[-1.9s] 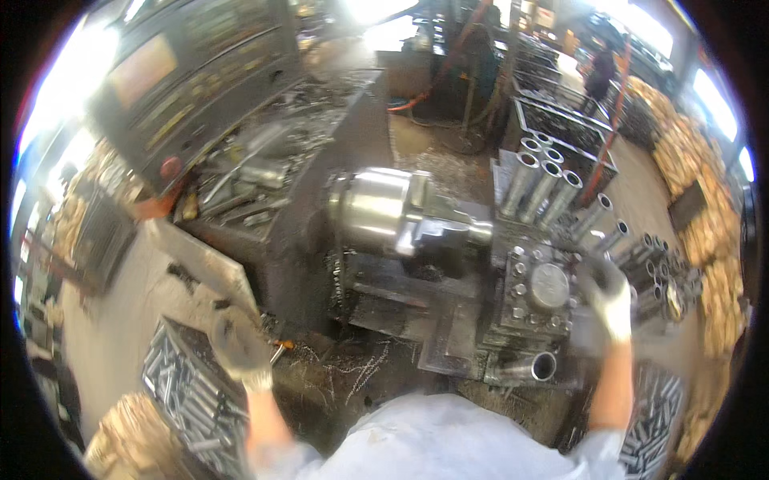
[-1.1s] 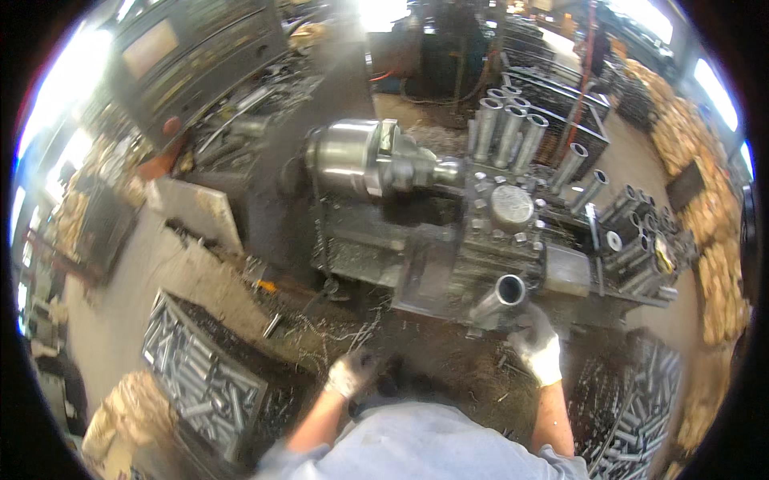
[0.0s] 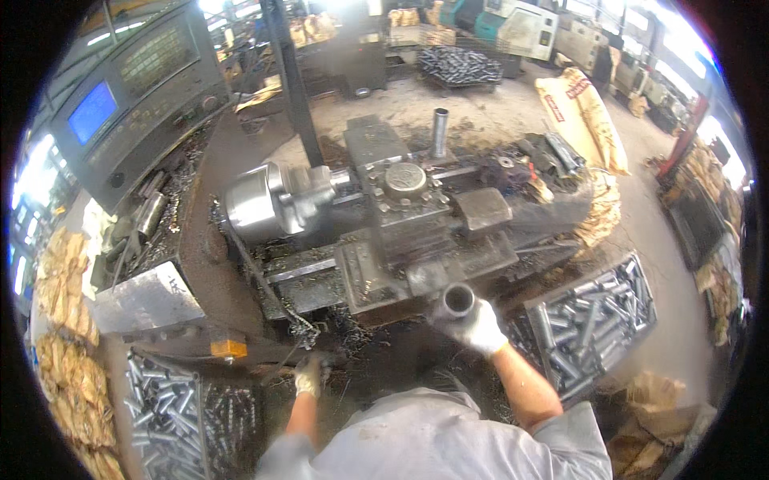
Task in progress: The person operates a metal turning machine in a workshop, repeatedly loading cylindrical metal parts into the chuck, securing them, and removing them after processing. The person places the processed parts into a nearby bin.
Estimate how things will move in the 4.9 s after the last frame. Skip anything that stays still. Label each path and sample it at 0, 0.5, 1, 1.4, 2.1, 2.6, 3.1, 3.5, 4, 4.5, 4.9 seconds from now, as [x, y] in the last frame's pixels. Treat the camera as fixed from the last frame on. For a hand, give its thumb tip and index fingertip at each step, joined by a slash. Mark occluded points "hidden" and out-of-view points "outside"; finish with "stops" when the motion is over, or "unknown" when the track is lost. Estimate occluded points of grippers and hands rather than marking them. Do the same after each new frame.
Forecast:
steel tube: [453, 306] [434, 252] [434, 252] [434, 252] [434, 252] [434, 252] [434, 252] [434, 252] [434, 252] [439, 250] [339, 311]
steel tube: [340, 180] [340, 180] [340, 180] [340, 180] [340, 180] [339, 177] [352, 138] [354, 276] [527, 336] hidden hidden
split metal sleeve half: hidden hidden hidden hidden hidden hidden [377, 143] [357, 286] [368, 277] stops
split metal sleeve half: hidden hidden hidden hidden hidden hidden [370, 151] [349, 294] [331, 299] [342, 306] [333, 324]
left hand: [315, 353]/[322, 357] [222, 371]/[223, 372] [330, 271]/[317, 259] [302, 255]/[288, 229] [264, 186]/[257, 163] [266, 189]/[255, 164] [279, 183]/[266, 157] [342, 267]/[358, 273] [329, 281]/[330, 272] [312, 284]/[338, 279] [325, 290]/[344, 294]
right hand: [436, 321]/[444, 301] [457, 269]/[452, 256] [366, 157]/[356, 149] [376, 172]/[376, 171] [394, 161]/[398, 159] [355, 197]/[359, 198] [388, 159]/[398, 141] [360, 310]/[359, 310] [523, 369]/[530, 370] [449, 292]/[459, 246] [378, 304]/[374, 274]

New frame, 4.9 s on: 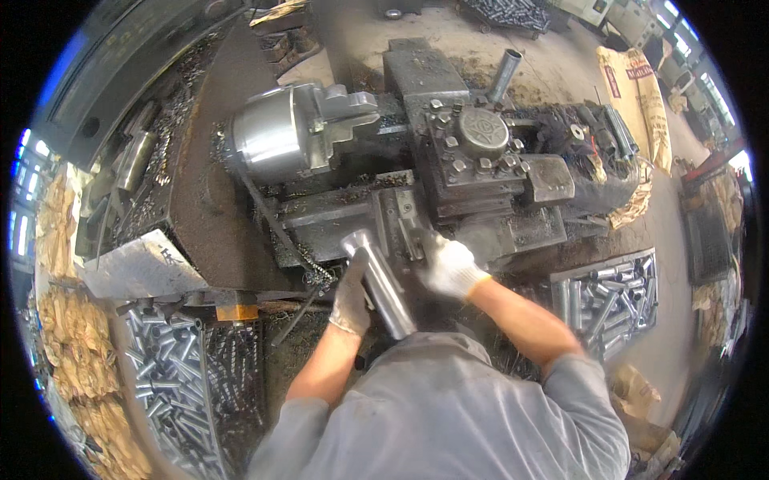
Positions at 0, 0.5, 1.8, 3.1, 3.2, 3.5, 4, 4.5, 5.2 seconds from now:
steel tube: [380, 286] [380, 217] [375, 104] hidden hidden hidden hidden hidden hidden
split metal sleeve half: [412, 236] [383, 210] hidden hidden hidden hidden hidden hidden hidden
split metal sleeve half: [365, 292] [368, 218] hidden hidden hidden hidden hidden hidden hidden
left hand: [359, 251]/[379, 255] [335, 209]/[363, 187] [242, 331]/[247, 325] [399, 475]/[402, 473] outside [576, 466]/[575, 458] [526, 478]/[528, 471] [310, 471]/[312, 469] [275, 465]/[284, 463]
right hand: [417, 270]/[415, 232] [368, 244]/[381, 222] [399, 115]/[380, 86] outside/[322, 476] [331, 463]/[324, 460] [368, 439]/[362, 434] [337, 454]/[331, 448] [223, 405]/[218, 401] [210, 362]/[210, 357]

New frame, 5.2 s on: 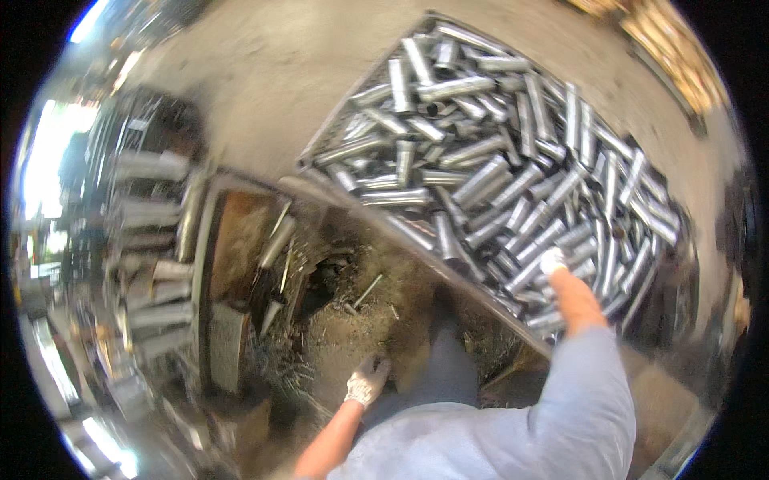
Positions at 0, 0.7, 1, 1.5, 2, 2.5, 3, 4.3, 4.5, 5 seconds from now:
steel tube: [167, 440] [167, 440] [167, 440] [167, 440] [167, 440] [167, 432] [149, 451] outside stops
steel tube: hidden [275, 468] outside [209, 476] [208, 478] [208, 478] [208, 478] outside outside outside
steel tube: hidden [266, 446] [236, 476] [212, 460] [203, 473] stops
split metal sleeve half: hidden hidden hidden hidden hidden hidden [144, 435] outside stops
split metal sleeve half: hidden hidden hidden hidden hidden hidden [149, 431] outside outside outside
left hand: [387, 360]/[382, 357] [300, 462]/[264, 428] [253, 479]/[247, 469] [223, 451]/[212, 449] [180, 454]/[161, 453] [174, 458]/[158, 458] [170, 458]/[157, 461] [229, 476]/[211, 470] outside/[223, 477] outside/[228, 473]
right hand: [549, 265]/[552, 263] [289, 471]/[278, 461] outside [218, 479]/[210, 473] [158, 444]/[147, 431] [178, 426]/[172, 414] [149, 436]/[139, 431] [230, 470]/[218, 460] [230, 466]/[222, 454] [235, 465]/[231, 458]

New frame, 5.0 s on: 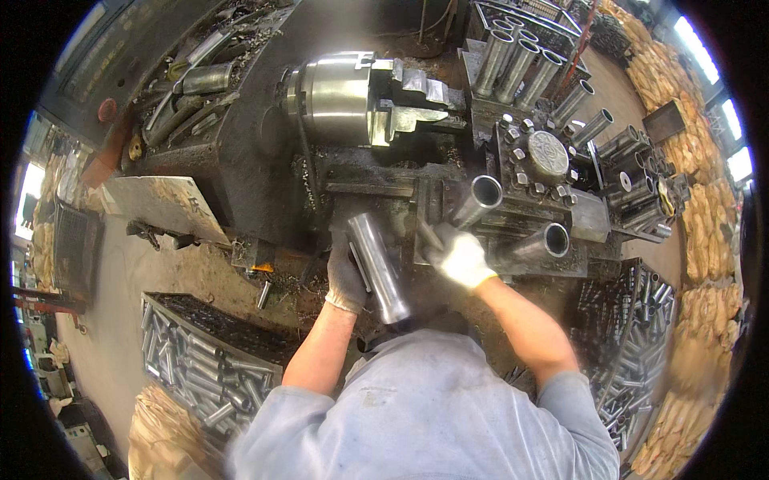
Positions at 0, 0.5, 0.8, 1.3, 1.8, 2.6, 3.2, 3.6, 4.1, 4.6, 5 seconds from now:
steel tube: [538, 245] [538, 245] [538, 245] [538, 245] [538, 245] [538, 245] [538, 245] [523, 248] [332, 477] outside outside
steel tube: [377, 269] [457, 236] [556, 75] [454, 113] [449, 107] [458, 106] [458, 106] [458, 106] hidden hidden hidden
split metal sleeve half: [430, 236] [530, 211] [578, 68] hidden hidden hidden hidden hidden hidden hidden hidden
split metal sleeve half: [359, 266] [447, 269] [547, 98] hidden hidden hidden hidden hidden hidden hidden hidden
left hand: [327, 228]/[375, 228] [453, 151]/[442, 104] [467, 33]/[455, 29] [331, 244]/[330, 238] [239, 290]/[255, 291] [160, 97]/[138, 76] [344, 287]/[343, 277] [396, 390]/[387, 384] outside [515, 463]/[525, 458] outside
right hand: [428, 249]/[435, 238] [460, 312]/[452, 240] [559, 125]/[566, 60] [465, 138]/[463, 122] [455, 129]/[452, 115] [596, 218]/[599, 203] [556, 281]/[559, 259] [502, 259]/[505, 244] [352, 466]/[340, 454] outside outside

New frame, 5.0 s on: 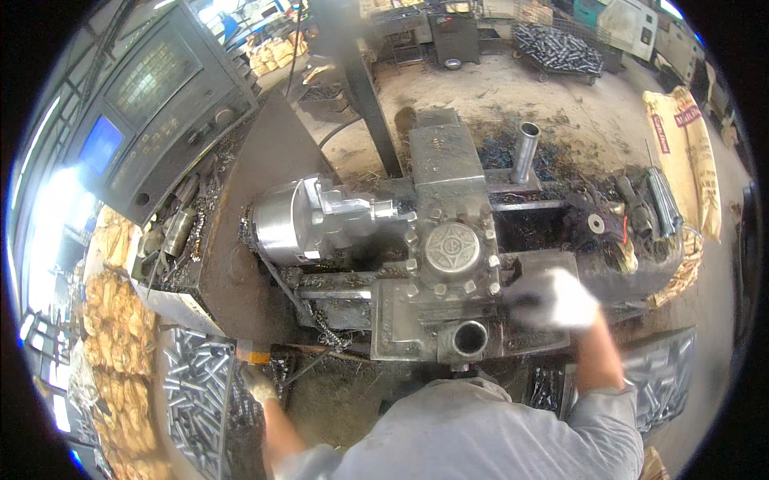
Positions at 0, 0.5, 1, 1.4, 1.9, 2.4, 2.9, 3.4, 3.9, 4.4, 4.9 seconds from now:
steel tube: [380, 209] [380, 209] [379, 206] [397, 209] [348, 280] [403, 337] [617, 419] hidden hidden hidden hidden
steel tube: [465, 341] [465, 341] [465, 341] [465, 341] [465, 341] [465, 341] [465, 341] [466, 332] [344, 343] [330, 275] [403, 199]
split metal sleeve half: hidden hidden hidden hidden [409, 276] [416, 331] [402, 334] [402, 334] [410, 303] [346, 273] hidden
split metal sleeve half: hidden hidden hidden hidden [398, 287] [386, 346] [353, 329] [369, 352] [337, 344] [328, 279] hidden
left hand: [251, 363]/[248, 360] [319, 261]/[286, 234] [309, 223]/[294, 179] [306, 214]/[287, 187] [356, 290]/[334, 248] [380, 324]/[399, 317] [338, 307]/[354, 302] [358, 328]/[381, 325] [335, 311]/[360, 317] [301, 289]/[326, 254] [304, 356]/[309, 351]
right hand: [513, 315]/[507, 296] [430, 200]/[431, 196] [401, 231]/[400, 213] [429, 213]/[433, 204] [386, 316]/[412, 271] [406, 373]/[417, 369] [589, 435]/[591, 442] [458, 355]/[485, 314] [411, 337]/[423, 319] [329, 307]/[354, 268] [430, 208]/[426, 187]

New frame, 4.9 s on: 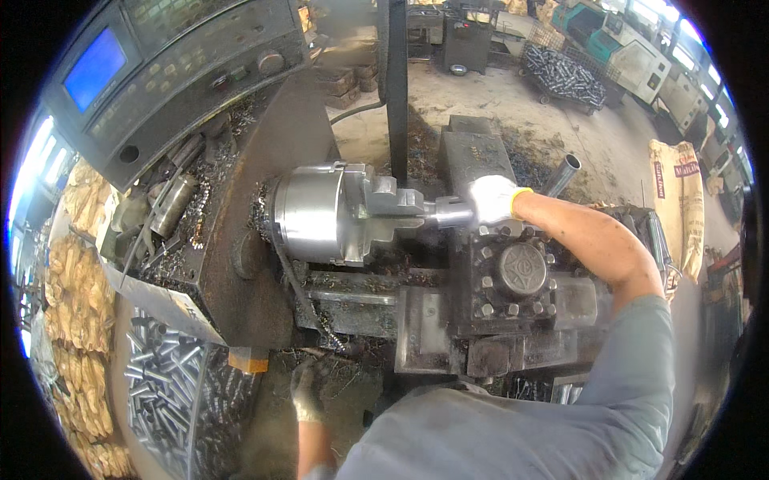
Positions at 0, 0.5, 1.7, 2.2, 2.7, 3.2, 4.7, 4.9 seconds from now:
steel tube: [451, 212] [437, 202] [422, 222] hidden hidden hidden hidden hidden
left hand: [306, 368]/[310, 362] [244, 369]/[251, 363] [320, 269]/[306, 252] outside outside outside outside outside
right hand: [475, 226]/[470, 202] [452, 228]/[443, 205] [428, 389]/[421, 375] outside unknown

